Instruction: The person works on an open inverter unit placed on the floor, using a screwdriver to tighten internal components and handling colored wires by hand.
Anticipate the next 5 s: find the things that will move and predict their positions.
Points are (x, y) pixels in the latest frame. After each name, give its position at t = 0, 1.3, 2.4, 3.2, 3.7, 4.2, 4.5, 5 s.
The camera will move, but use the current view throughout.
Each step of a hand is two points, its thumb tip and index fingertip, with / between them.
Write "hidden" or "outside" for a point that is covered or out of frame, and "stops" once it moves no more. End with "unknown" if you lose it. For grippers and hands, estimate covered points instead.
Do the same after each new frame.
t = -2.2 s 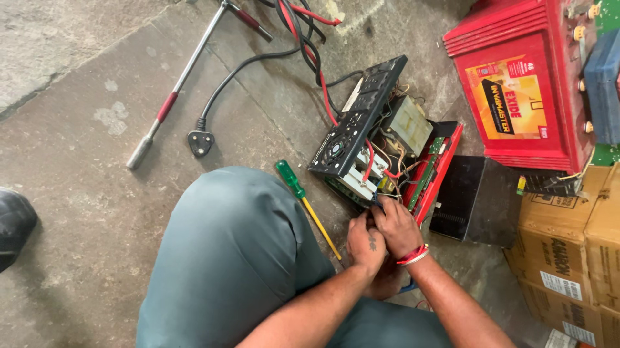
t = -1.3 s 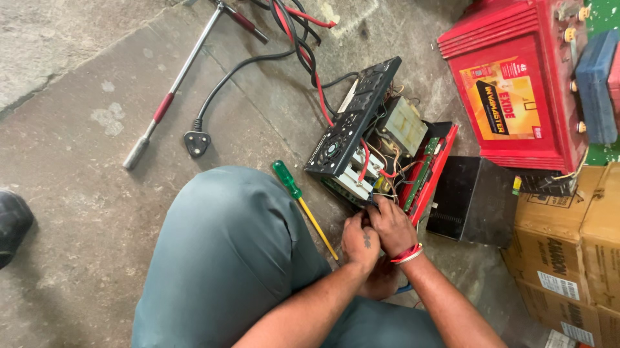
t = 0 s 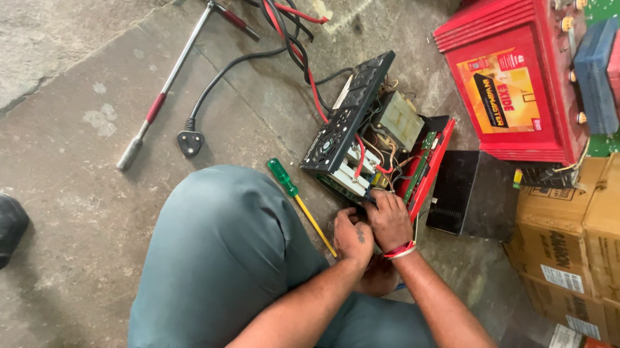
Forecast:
thin wires with small white connector: hidden hidden hidden (437, 192) (437, 192) (437, 192) (437, 192) (409, 188)
left hand: (359, 223)/(353, 210) (328, 232)/(318, 234) (356, 295)/(356, 280) (343, 285)/(338, 279) (370, 270)/(368, 259) (340, 275)/(339, 259) (343, 282)/(340, 264) (397, 193)/(395, 189)
right hand: (370, 211)/(366, 201) (418, 237)/(417, 227) (450, 256)/(448, 243) (509, 325)/(499, 333) (503, 327)/(487, 328) (524, 280)/(521, 288) (441, 225)/(439, 218) (400, 193)/(405, 187)

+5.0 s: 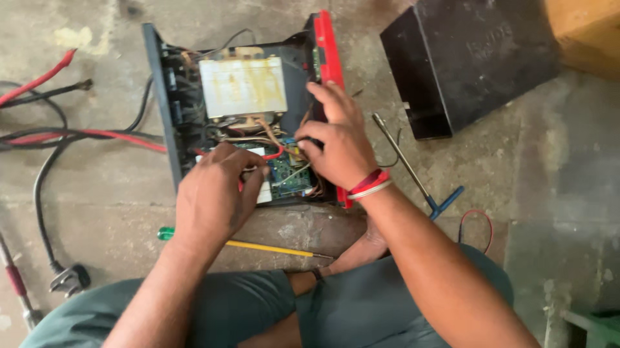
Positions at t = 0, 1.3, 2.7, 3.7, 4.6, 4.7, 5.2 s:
thin wires with small white connector: (296, 141) (287, 132) (283, 139) (283, 134) (279, 135) stops
left hand: (264, 172)/(262, 166) (268, 138)/(262, 138) (275, 145)/(276, 134) (277, 141)/(275, 131) (273, 140)/(274, 128) (272, 141)/(274, 128) (260, 139)/(268, 130)
right hand: (304, 146)/(300, 138) (300, 146)/(297, 142) (292, 150)/(293, 146) (286, 144)/(285, 142) stops

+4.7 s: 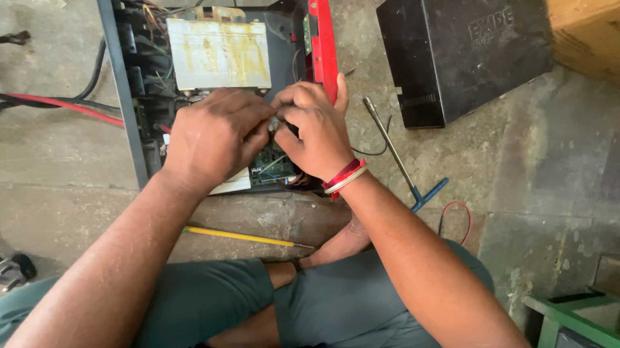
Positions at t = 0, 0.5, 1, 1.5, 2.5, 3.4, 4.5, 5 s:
thin wires with small white connector: (273, 122) (272, 121) (267, 114) (271, 99) (277, 111) (283, 115) (272, 97) (269, 98)
left hand: (265, 127)/(268, 111) (250, 122)/(260, 111) (248, 104)/(250, 94) (253, 104)/(261, 94) (271, 114)/(274, 116) (267, 103)/(276, 108) (261, 102)/(257, 94) (245, 94)/(248, 97)
right hand: (280, 131)/(279, 127) (277, 129)/(275, 123) (278, 130)/(277, 123) (282, 107)/(284, 97) (283, 111)/(287, 104) (366, 48)/(356, 69) (280, 104)/(282, 93) (282, 100)/(278, 94)

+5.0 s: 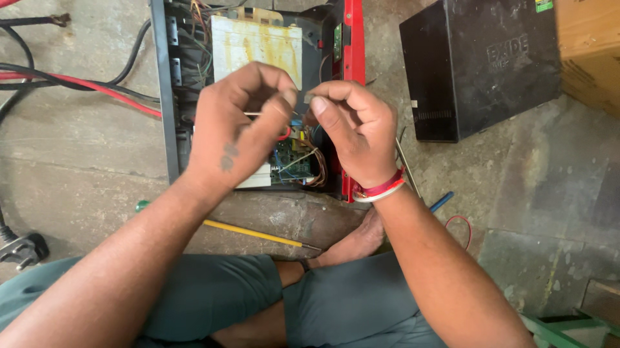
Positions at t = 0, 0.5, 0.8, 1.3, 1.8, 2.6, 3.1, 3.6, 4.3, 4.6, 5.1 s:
thin wires with small white connector: (306, 100) (314, 94) (311, 98) (303, 118) (303, 108) (302, 109) (305, 97) (295, 112) (292, 131) (298, 99) (290, 102)
left hand: (287, 93)/(287, 97) (283, 83)/(281, 64) (303, 104)/(299, 96) (296, 125)/(287, 121) (299, 110)/(285, 108) outside/(139, 14) (282, 106)/(287, 92) (284, 116)/(282, 103) (282, 120)/(289, 128) (239, 67)/(243, 72) (265, 81)/(280, 93)
right hand: (318, 103)/(313, 97) (322, 100)/(316, 94) (320, 103)/(323, 96) (312, 127)/(316, 116) (314, 112)/(316, 109) (312, 114)/(306, 111) (315, 106)/(312, 96) (303, 118)/(309, 105) (297, 127)/(299, 124) (305, 108)/(305, 97) (306, 123)/(297, 114)

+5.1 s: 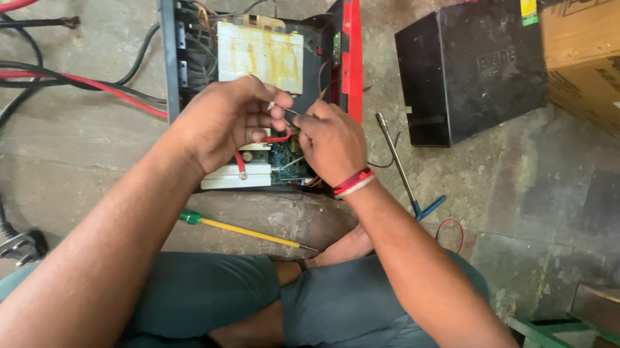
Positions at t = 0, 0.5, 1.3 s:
left hand: (266, 92)/(280, 103) (260, 105)/(250, 112) (256, 140)/(260, 133)

